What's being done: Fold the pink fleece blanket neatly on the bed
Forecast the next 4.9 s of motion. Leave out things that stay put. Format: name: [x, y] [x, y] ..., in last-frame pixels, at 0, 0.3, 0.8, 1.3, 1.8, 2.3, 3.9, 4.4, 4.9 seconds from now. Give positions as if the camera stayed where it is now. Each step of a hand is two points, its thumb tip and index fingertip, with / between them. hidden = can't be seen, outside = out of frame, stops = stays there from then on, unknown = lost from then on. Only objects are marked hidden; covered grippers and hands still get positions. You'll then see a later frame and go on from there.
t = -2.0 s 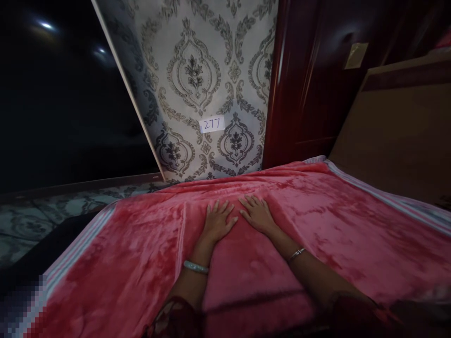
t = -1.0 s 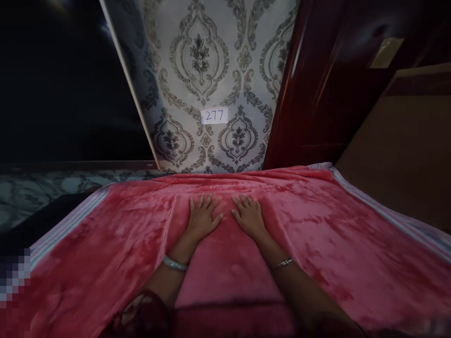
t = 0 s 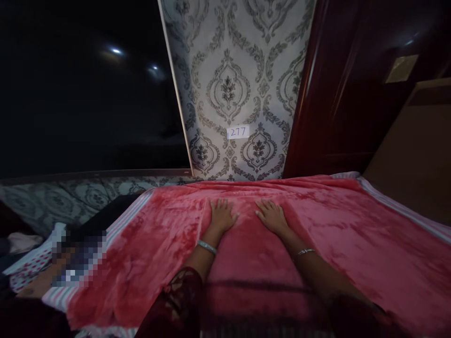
small folded pink fleece blanket: [250, 246] [250, 246] [249, 240] [250, 242] [252, 254] [251, 249] [251, 255] [250, 259] [249, 263]
left hand: [238, 213]/[232, 202] [217, 214]/[213, 204] [209, 223]/[204, 211] [210, 228]/[207, 220] [199, 244]/[193, 233] [256, 268]/[257, 245] [195, 258]/[189, 247] unknown
right hand: [258, 211]/[257, 202] [276, 216]/[276, 206] [307, 240]/[306, 223] [309, 241]/[302, 227] [325, 267]/[321, 244] [261, 271]/[257, 247] [323, 272]/[322, 252] unknown

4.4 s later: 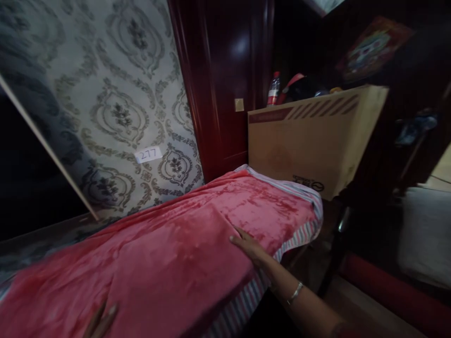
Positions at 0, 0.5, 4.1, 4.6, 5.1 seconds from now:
small folded pink fleece blanket: [187, 281] [186, 286] outside outside outside

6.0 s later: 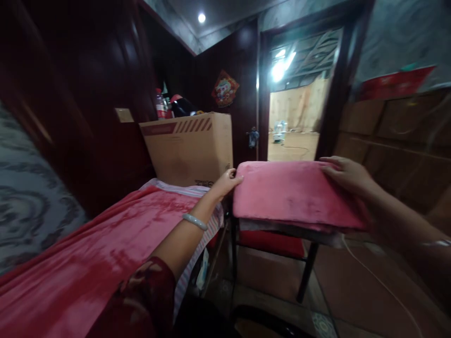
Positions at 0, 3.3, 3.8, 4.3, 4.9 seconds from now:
large coral-pink fleece blanket: [88, 263] hidden hidden outside outside

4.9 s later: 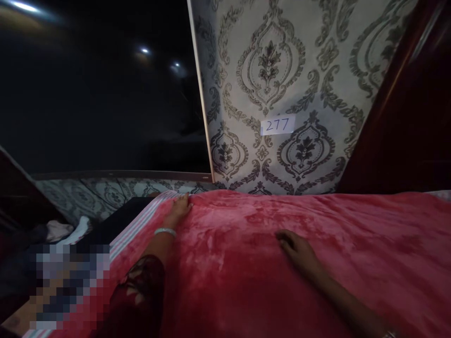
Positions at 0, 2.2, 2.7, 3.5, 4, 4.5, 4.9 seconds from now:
large coral-pink fleece blanket: [289, 258] [279, 251] [273, 242] [291, 249] [305, 251] [296, 250] [294, 250]
left hand: [190, 204]/[191, 197] [207, 197]/[204, 192] [273, 217]/[274, 209] outside outside unknown
right hand: [283, 241]/[276, 237] [279, 239]/[271, 237] [286, 235]/[277, 232] outside unknown

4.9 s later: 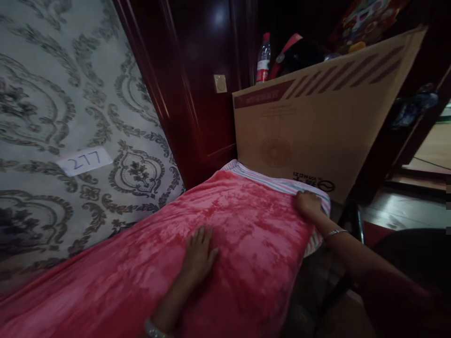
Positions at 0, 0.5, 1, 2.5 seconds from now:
large coral-pink fleece blanket: [166, 277] [177, 268] hidden hidden
left hand: [215, 250]/[213, 233] [211, 254]/[211, 233] [216, 262]/[213, 235] [217, 264]/[214, 235]
right hand: [298, 198]/[298, 197] [249, 180]/[251, 181] unknown

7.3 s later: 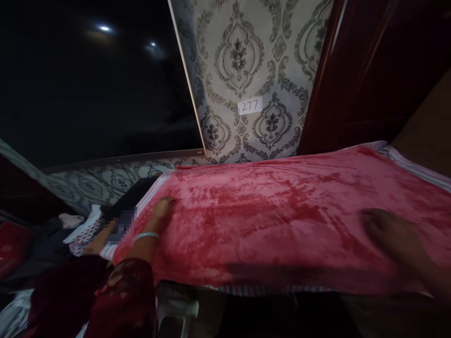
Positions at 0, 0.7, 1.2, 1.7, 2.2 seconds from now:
large coral-pink fleece blanket: [282, 221] [283, 215] [282, 214] [280, 213] [275, 209]
left hand: [173, 203]/[178, 201] [170, 198]/[174, 199] [169, 195]/[170, 194] stops
right hand: [350, 213]/[347, 217] [246, 194]/[243, 195] [244, 198]/[243, 200] [248, 191]/[246, 196] [241, 198]/[245, 200]

